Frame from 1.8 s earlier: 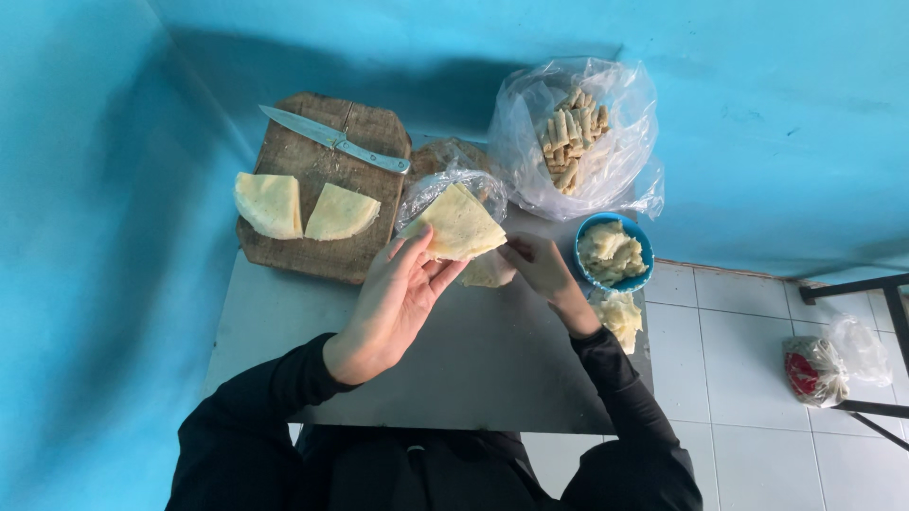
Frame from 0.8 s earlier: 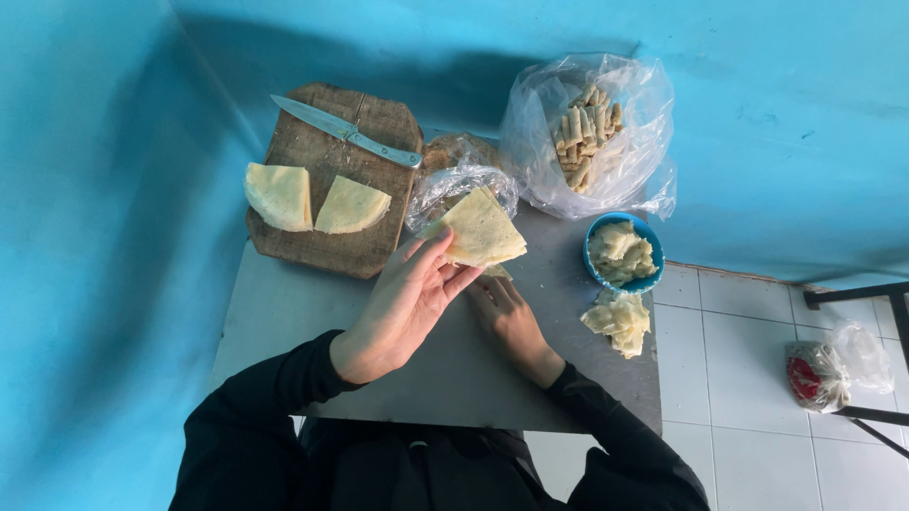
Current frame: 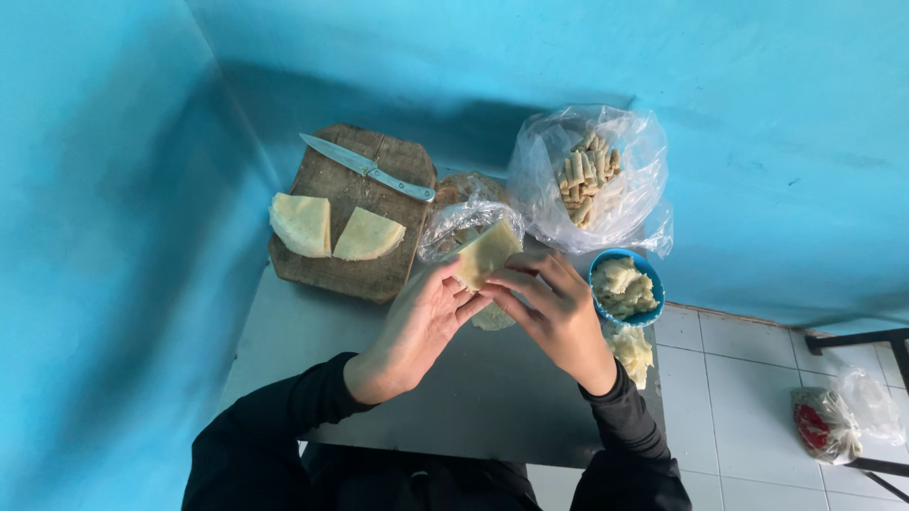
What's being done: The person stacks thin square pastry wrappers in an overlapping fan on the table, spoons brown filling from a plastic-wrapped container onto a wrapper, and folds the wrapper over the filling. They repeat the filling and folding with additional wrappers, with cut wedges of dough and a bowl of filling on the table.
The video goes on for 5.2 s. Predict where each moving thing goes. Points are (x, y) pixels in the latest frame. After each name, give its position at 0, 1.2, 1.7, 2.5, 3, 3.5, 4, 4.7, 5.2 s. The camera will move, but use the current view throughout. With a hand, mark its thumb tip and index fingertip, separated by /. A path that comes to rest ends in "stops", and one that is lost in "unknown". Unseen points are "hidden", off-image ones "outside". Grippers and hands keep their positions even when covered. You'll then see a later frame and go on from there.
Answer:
stack of wedge-shaped pastry wrappers: (486, 253) (479, 247) (479, 235) (487, 258) (479, 246) (484, 255) (493, 259) (495, 251) (476, 257)
thin pastry wrapper: hidden hidden hidden (562, 192) (493, 310) (485, 310) (489, 319) stops
left hand: (450, 259)/(492, 258) (486, 275)/(495, 255) (469, 253)/(481, 250) (464, 261)/(481, 258) (447, 255)/(466, 241) (453, 263)/(472, 250) (447, 263)/(482, 256) (463, 273)/(494, 265) (485, 266)/(483, 255)
right hand: (490, 296)/(494, 274) (495, 266)/(493, 255) (484, 273)/(487, 246) (585, 195)/(574, 192) (501, 300)/(500, 285) (493, 344)/(479, 318) (474, 350)/(475, 329) (499, 286)/(504, 272) (518, 259)/(518, 237)

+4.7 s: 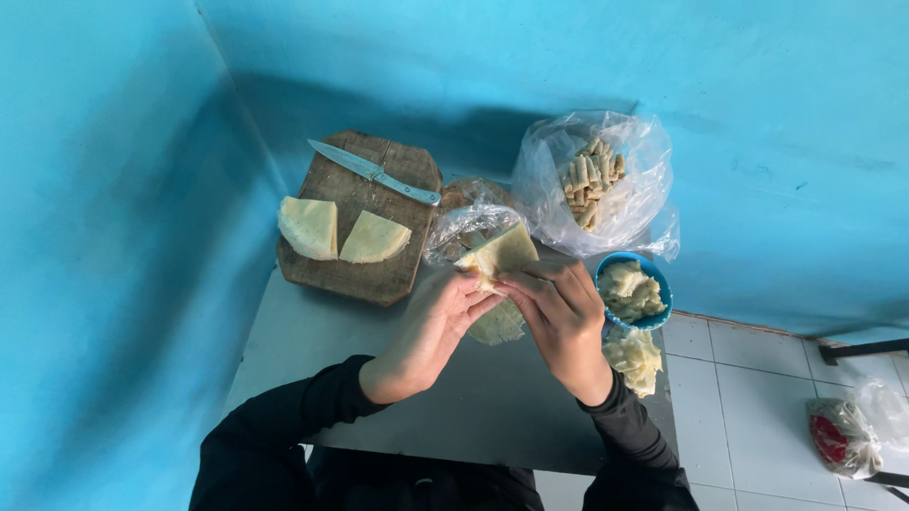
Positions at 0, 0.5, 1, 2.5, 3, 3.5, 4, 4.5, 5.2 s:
stack of wedge-shaped pastry wrappers: (500, 254) (481, 261) (478, 258) (475, 248) (480, 253) (494, 261) (503, 263) (494, 251) (493, 261)
thin pastry wrapper: hidden (507, 252) (518, 251) (488, 323) (488, 329) stops
left hand: (468, 276)/(500, 268) (490, 269)/(488, 260) (483, 254)/(489, 245) (454, 244)/(463, 235) (456, 247)/(467, 239) (454, 271)/(470, 263) (474, 285)/(491, 278) (472, 272)/(488, 274) (484, 273)/(495, 264)
right hand: (505, 289)/(509, 274) (523, 262)/(523, 241) (528, 251)/(524, 239) (496, 338)/(497, 328) (503, 354)/(503, 337) (493, 356)/(497, 339) (514, 309)/(522, 290) (502, 280)/(505, 264) (519, 264)/(521, 252)

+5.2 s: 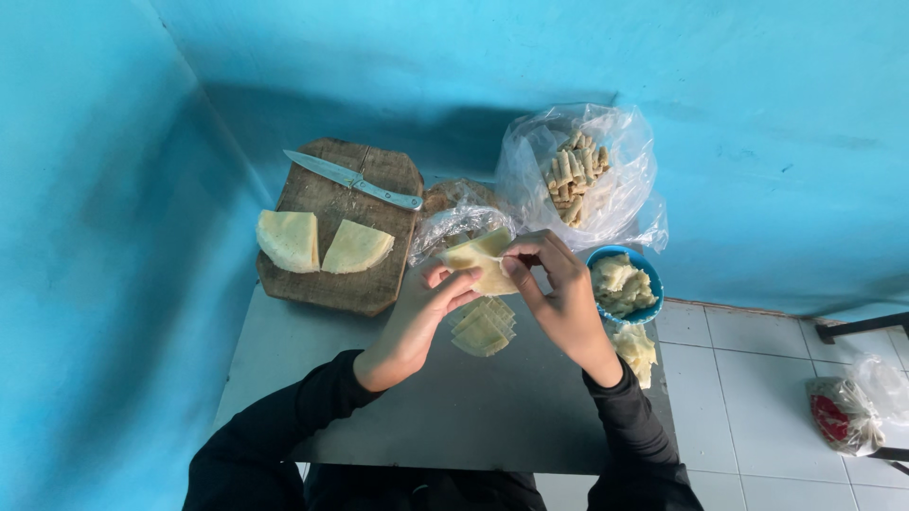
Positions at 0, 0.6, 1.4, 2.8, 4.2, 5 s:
stack of wedge-shaped pastry wrappers: (480, 263) (487, 270) (466, 259) (479, 249) (469, 247) (480, 253)
thin pastry wrapper: hidden (521, 230) (478, 334) (479, 351) stops
left hand: (472, 276)/(484, 265) (468, 255)/(481, 256) (437, 245)/(454, 242) (440, 265)/(472, 264) (463, 250)/(483, 255) (455, 243)/(478, 241)
right hand: (506, 264)/(507, 253) (533, 232)/(532, 223) (493, 351)/(485, 336) (482, 289)/(483, 271) (473, 286)/(483, 256) (549, 209)/(537, 200)

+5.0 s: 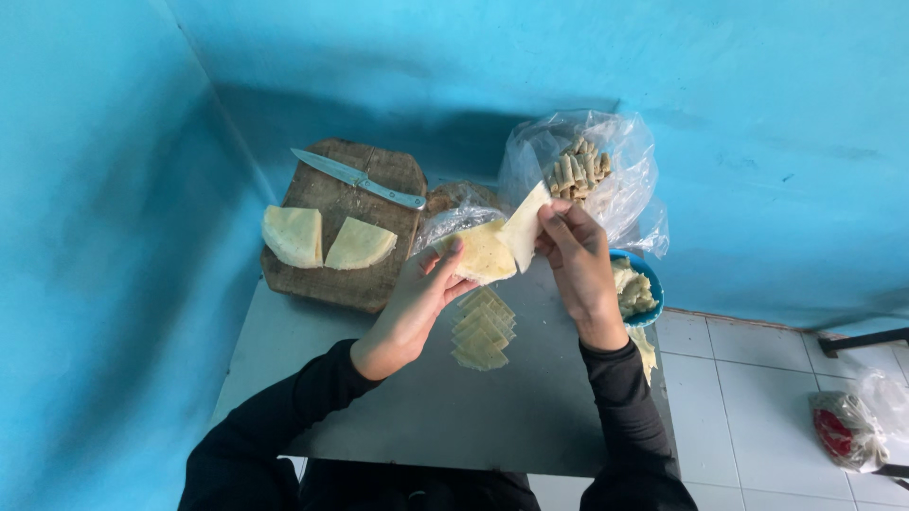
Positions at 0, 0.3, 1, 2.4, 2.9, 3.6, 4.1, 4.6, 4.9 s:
stack of wedge-shaped pastry wrappers: (481, 254) (474, 247) (476, 253) (480, 242) (480, 243) (463, 246) (401, 231) (351, 251) (361, 255)
thin pastry wrapper: (525, 224) (518, 269) (478, 361) (474, 372) (474, 372) (474, 372) hidden hidden hidden
thin pastry wrapper: hidden hidden hidden hidden hidden (543, 258) (471, 371) stops
left hand: (457, 244)/(480, 243) (442, 235)/(463, 233) (444, 245)/(466, 241) (454, 271)/(461, 283) (464, 269)/(480, 272) (442, 242)/(452, 234) (413, 219)/(397, 217) (353, 239)/(324, 230) (352, 250)/(348, 242)
right hand: (551, 212)/(539, 204) (523, 250)/(518, 240) (485, 390)/(472, 366) (487, 280)/(491, 261) (496, 272)/(502, 253) (565, 254)/(566, 244) (508, 379)/(490, 353) (484, 407)/(470, 386) (480, 418)/(467, 392)

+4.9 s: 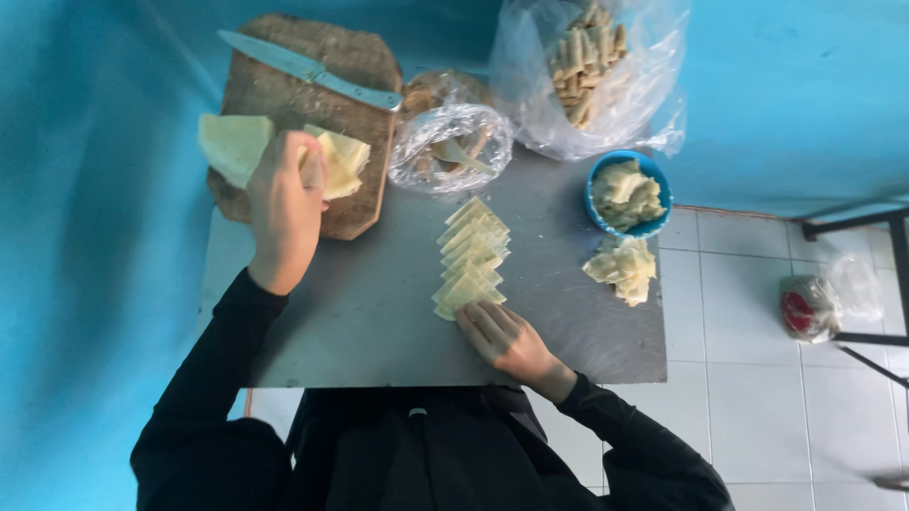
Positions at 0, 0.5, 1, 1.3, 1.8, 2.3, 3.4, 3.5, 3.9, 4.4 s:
left hand: (321, 161)/(315, 151) (284, 170)/(289, 152) (425, 330)/(440, 317) (434, 344)/(435, 320) (437, 338)/(449, 319) (446, 332)/(453, 311) (439, 342)/(452, 315) (436, 341)/(449, 315) (434, 334)/(443, 314) (432, 334)/(441, 314)
right hand: (473, 328)/(460, 306) (528, 295)/(522, 269) (613, 219)/(634, 188) (607, 231)/(626, 202) (614, 254)/(590, 243) (490, 315)/(463, 275) (488, 296)/(472, 262) (489, 293)/(479, 251) (587, 256)/(607, 226) (593, 247)/(592, 228)

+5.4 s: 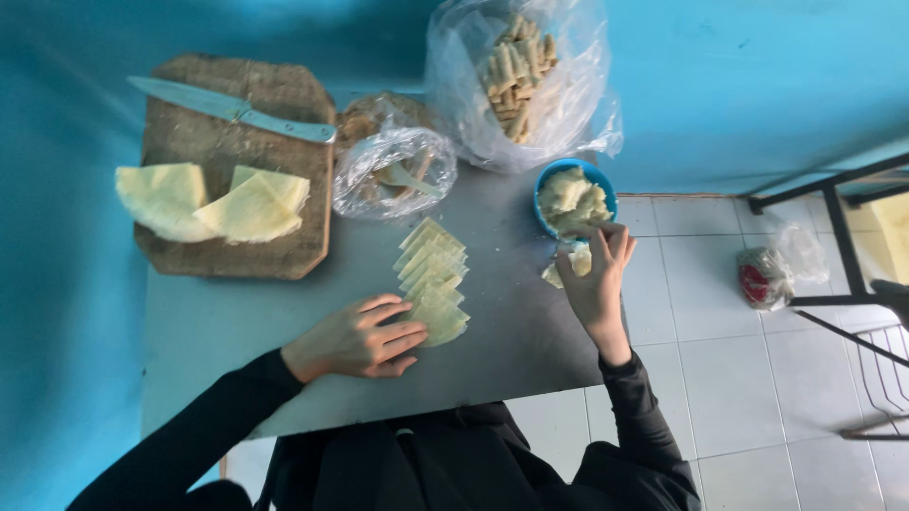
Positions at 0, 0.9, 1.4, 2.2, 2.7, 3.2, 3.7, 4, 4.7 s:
left hand: (411, 358)/(419, 334) (409, 322)/(418, 296) (405, 318)/(418, 295) (403, 315)/(415, 294) (406, 301)/(421, 279) (415, 300)/(426, 268) stops
right hand: (560, 253)/(566, 233) (468, 282)/(436, 258) (536, 250)/(519, 215) (607, 245)/(584, 225) (492, 268)/(460, 254) (470, 267)/(436, 239) (482, 245)/(442, 223) (479, 246)/(434, 227) (473, 257)/(431, 243)

